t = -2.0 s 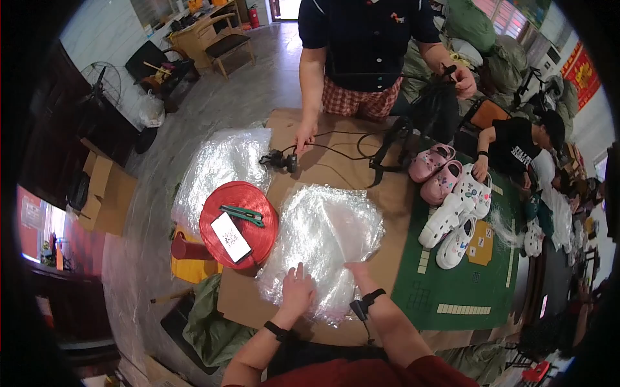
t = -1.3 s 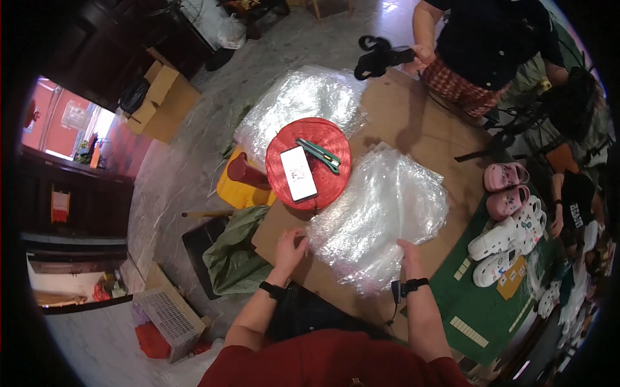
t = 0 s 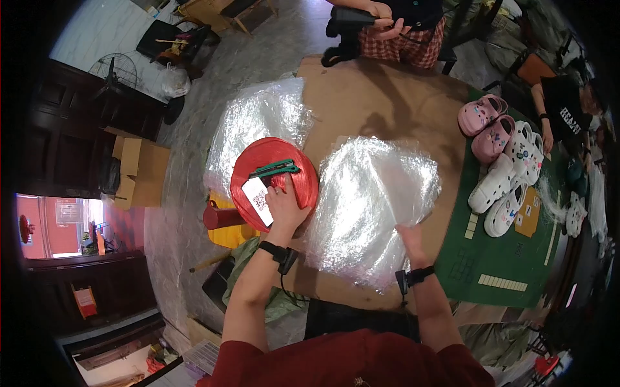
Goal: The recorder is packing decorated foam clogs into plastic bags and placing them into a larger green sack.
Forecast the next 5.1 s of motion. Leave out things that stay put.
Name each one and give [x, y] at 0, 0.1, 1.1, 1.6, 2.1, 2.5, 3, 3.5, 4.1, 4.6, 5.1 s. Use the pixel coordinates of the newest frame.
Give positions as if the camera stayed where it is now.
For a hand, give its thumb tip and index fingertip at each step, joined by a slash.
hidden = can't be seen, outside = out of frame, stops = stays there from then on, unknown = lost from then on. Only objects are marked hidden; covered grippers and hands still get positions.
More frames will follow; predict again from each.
stack of shiny clear plastic bags: [370, 211] [370, 210] [364, 213] [342, 215] [333, 212] stops
stack of frosted printed plastic bags: hidden hidden hidden hidden [604, 216] [604, 216] [604, 216] [528, 168] [465, 136] [444, 128] [442, 132]
single translucent plastic bag: hidden hidden hidden hidden hidden hidden hidden [544, 237] [468, 233] [461, 226] [453, 230]
left hand: [306, 207]/[285, 172] [303, 207]/[283, 171] [306, 209]/[283, 171] [307, 208]/[285, 171] [302, 209]/[283, 173] [354, 247]/[337, 215] [447, 282]/[447, 254] [470, 197]/[461, 185] [444, 158]/[444, 156] [447, 148]/[451, 149] [423, 162]/[425, 159]
right hand: [395, 224]/[402, 222] [396, 227]/[403, 225] [400, 203]/[407, 202] [368, 217]/[375, 211] [412, 234]/[426, 226] [506, 266]/[510, 262] [583, 265]/[579, 266] [543, 264]/[537, 251] [493, 259]/[507, 246] [465, 261]/[471, 253] [457, 249]/[462, 242]

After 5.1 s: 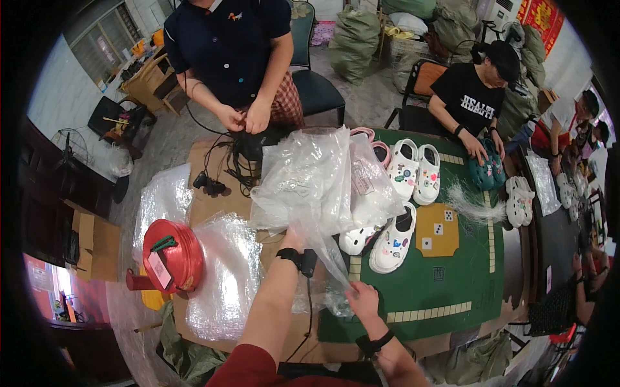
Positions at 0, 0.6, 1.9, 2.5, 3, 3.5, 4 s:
stack of frosted printed plastic bags: [310, 184] [307, 252] [302, 281] [299, 292] [297, 285] [298, 297] [300, 295]
single translucent plastic bag: [334, 276] [411, 311] [312, 292] [297, 269] hidden hidden hidden
left hand: [299, 216]/[305, 214] [268, 272]/[267, 263] [257, 284]/[259, 272] [271, 296]/[255, 271] [247, 280]/[250, 269] [254, 299]/[247, 279] [257, 294]/[256, 285]
right hand: [346, 294]/[352, 285] [453, 307]/[454, 305] [335, 284]/[339, 275] [317, 247]/[319, 248] [272, 327]/[269, 325] [300, 339]/[276, 324] [272, 323]/[256, 290]

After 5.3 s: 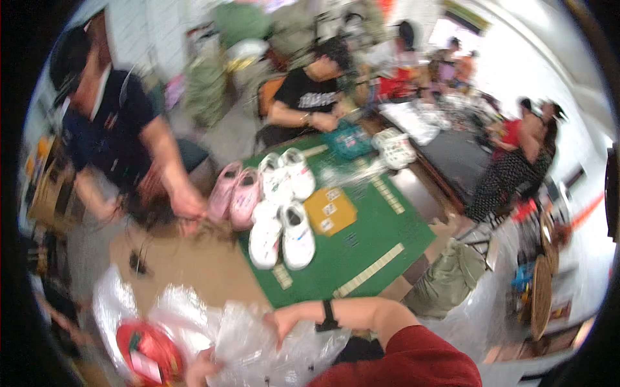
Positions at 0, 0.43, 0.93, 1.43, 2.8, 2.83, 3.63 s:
stack of frosted printed plastic bags: [262, 348] [272, 353] [233, 335] [238, 333] [242, 333] [244, 332] [232, 342]
left hand: [222, 365]/[224, 348] [240, 364]/[236, 342] [195, 354]/[202, 345] [169, 351]/[182, 344] [241, 367]/[217, 354] [246, 366]/[222, 353] [245, 386]/[223, 381]
right hand: [281, 349]/[262, 330] [291, 352]/[269, 337] [259, 320]/[248, 308] [257, 304]/[253, 297] [264, 305]/[261, 294] [265, 303]/[262, 291] [252, 321]/[246, 305]

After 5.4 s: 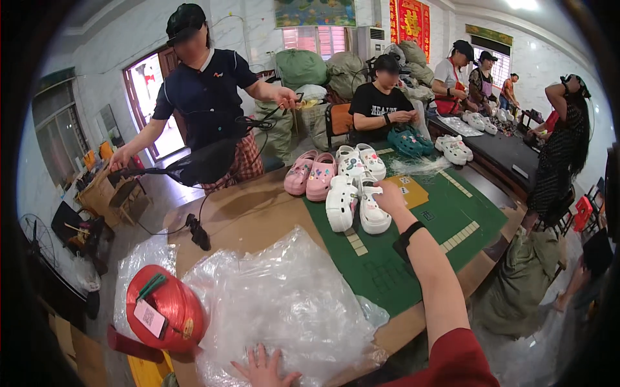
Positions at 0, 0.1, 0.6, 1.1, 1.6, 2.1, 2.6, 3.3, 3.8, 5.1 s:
white clog with blue and purple charms: [374, 207] [372, 206] [371, 215] [386, 248] [385, 269] [366, 250] [365, 257] [376, 260] [381, 289] [379, 289]
white clog with pink charms: [340, 203] [340, 203] [338, 208] [368, 216] [361, 223] [361, 223] [357, 223] [390, 225] [406, 262] [409, 263]
left hand: [295, 374]/[278, 350] [294, 374]/[277, 350] [295, 374]/[278, 352] [303, 368]/[280, 347] [300, 368]/[278, 346] [300, 368]/[277, 346] [300, 368]/[277, 347] [301, 366]/[278, 345] [299, 366]/[275, 344] [312, 353]/[292, 325]
right hand: [373, 196]/[374, 187] [364, 193]/[369, 184] [351, 206]/[362, 203] [390, 217]/[388, 223] [389, 266]/[393, 242] [370, 244]/[370, 226] [377, 236]/[374, 219] [396, 250]/[400, 241] [398, 284]/[412, 277] [398, 285]/[406, 280]

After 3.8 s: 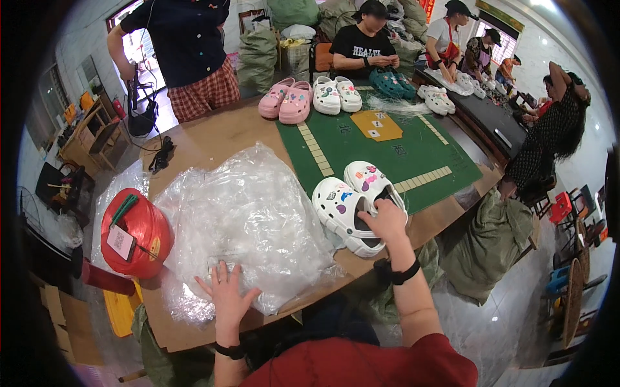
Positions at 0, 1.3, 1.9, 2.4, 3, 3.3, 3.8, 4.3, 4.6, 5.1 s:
single translucent plastic bag: hidden hidden hidden [253, 227] [263, 240] [273, 235] [314, 210] [334, 224] [304, 233] [229, 230]
white clog with blue and purple charms: [347, 217] [346, 217] [349, 217] [398, 213] [391, 230] [402, 232] [388, 312] [354, 289] [303, 245] [237, 226]
white clog with pink charms: [373, 189] [377, 192] [377, 188] [423, 184] [416, 200] [428, 197] [330, 267] [363, 238] [334, 222] [265, 198]
left hand: [259, 291]/[237, 267] [273, 278]/[254, 247] [278, 293]/[264, 258] [269, 271]/[262, 253] [251, 312]/[243, 284] [276, 270]/[273, 259] [310, 225]/[300, 217] [334, 278]/[343, 258] [350, 313]/[365, 290] [252, 302]/[224, 272]
right hand: [364, 212]/[378, 207] [363, 214]/[373, 211] [371, 217]/[377, 215] [414, 226]/[419, 212] [404, 240]/[409, 226] [417, 245]/[419, 231] [397, 290]/[390, 275] [370, 280]/[372, 270] [334, 258]/[336, 251] [261, 228]/[265, 214]

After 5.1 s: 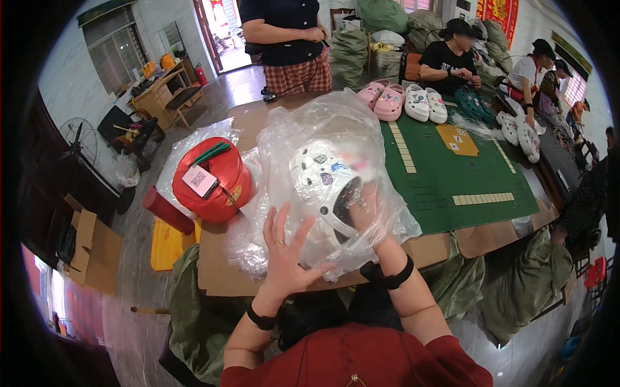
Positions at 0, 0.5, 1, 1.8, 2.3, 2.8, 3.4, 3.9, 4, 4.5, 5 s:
single translucent plastic bag: [329, 184] [338, 200] [334, 205] [331, 210] [336, 217] [342, 205] [354, 223] [356, 226] [359, 224] [347, 204] [351, 201]
white clog with blue and purple charms: [327, 189] [328, 182] [325, 192] [326, 202] [326, 202] [313, 176] [335, 200] [336, 202] [336, 202] [331, 204] [337, 199]
white clog with pink charms: [360, 169] [358, 169] [358, 180] [362, 198] [362, 198] [349, 169] [371, 195] [372, 196] [372, 196] [369, 195] [373, 192]
left hand: [326, 256]/[316, 218] [308, 257]/[301, 215] [299, 257]/[304, 226] [271, 263]/[272, 237] [286, 216]/[278, 214] [311, 212]/[285, 193] [304, 241]/[295, 217] [305, 286]/[323, 280] [306, 278]/[317, 274] [312, 218]/[299, 211] [335, 226]/[316, 231]
right hand: [348, 197]/[354, 186] [349, 194]/[364, 175] [344, 200]/[353, 190] [359, 287]/[353, 257] [388, 204]/[386, 205] [388, 183]/[373, 181] [403, 222]/[405, 205] [418, 264]/[408, 250] [422, 257]/[415, 247] [396, 203]/[397, 207] [381, 211]/[384, 217]

